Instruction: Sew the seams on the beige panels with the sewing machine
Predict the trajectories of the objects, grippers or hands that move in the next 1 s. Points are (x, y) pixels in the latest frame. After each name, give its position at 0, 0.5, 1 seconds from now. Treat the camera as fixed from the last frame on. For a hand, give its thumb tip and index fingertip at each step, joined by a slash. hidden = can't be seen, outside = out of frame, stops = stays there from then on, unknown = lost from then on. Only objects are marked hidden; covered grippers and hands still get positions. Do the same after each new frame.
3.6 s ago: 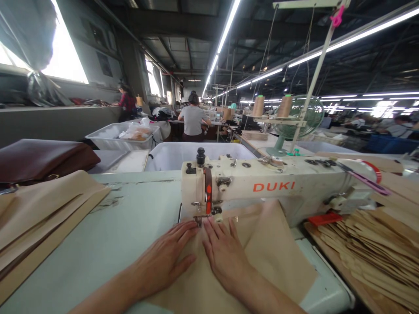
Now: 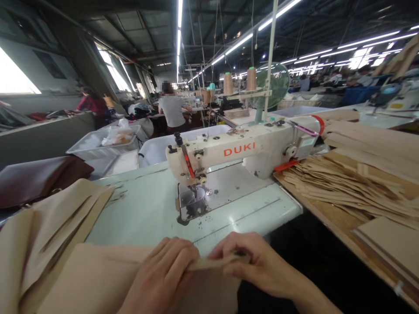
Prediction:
beige panel with zipper: (137, 279) outside outside
right hand: (225, 269)/(223, 268) (213, 300)/(212, 304) (223, 265)/(230, 309)

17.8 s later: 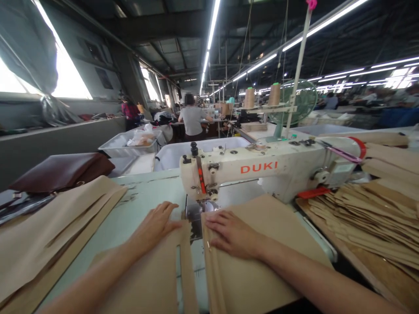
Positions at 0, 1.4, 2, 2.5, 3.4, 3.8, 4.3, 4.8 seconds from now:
beige panel with zipper: (262, 253) (262, 234) (264, 245) (263, 247) (260, 247) (256, 244) (268, 242) (257, 221)
beige panel with slot: (151, 270) (177, 253) (170, 262) (168, 261) (170, 249) (182, 232) (173, 254) (172, 234)
left hand: (179, 221)/(181, 212) (202, 215)/(203, 214) (199, 241)/(202, 220) (199, 244)/(205, 225) (203, 252)/(207, 226) (196, 248)/(207, 229) (205, 250)/(207, 226) (205, 238)/(207, 214)
right hand: (210, 247)/(204, 226) (209, 262)/(202, 236) (214, 247)/(203, 237) (216, 247)/(203, 237) (215, 245)/(210, 232) (208, 244)/(209, 244) (223, 219)/(213, 217) (216, 222)/(204, 213)

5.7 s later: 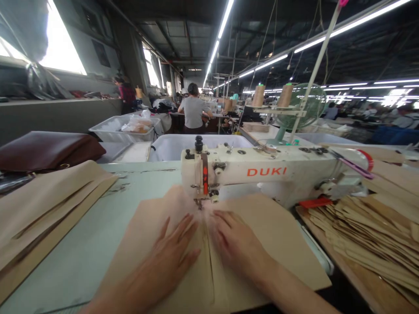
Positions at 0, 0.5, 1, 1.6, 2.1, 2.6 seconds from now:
beige panel with zipper: (262, 242) (266, 260) (259, 262) (261, 254) (262, 254) (266, 254)
beige panel with slot: (164, 253) (159, 302) (154, 285) (144, 288) (136, 312) (138, 302)
left hand: (194, 257)/(199, 227) outside outside/(177, 281) outside/(190, 288) outside/(199, 304) outside
right hand: (220, 239)/(210, 231) outside outside outside/(214, 311) outside outside

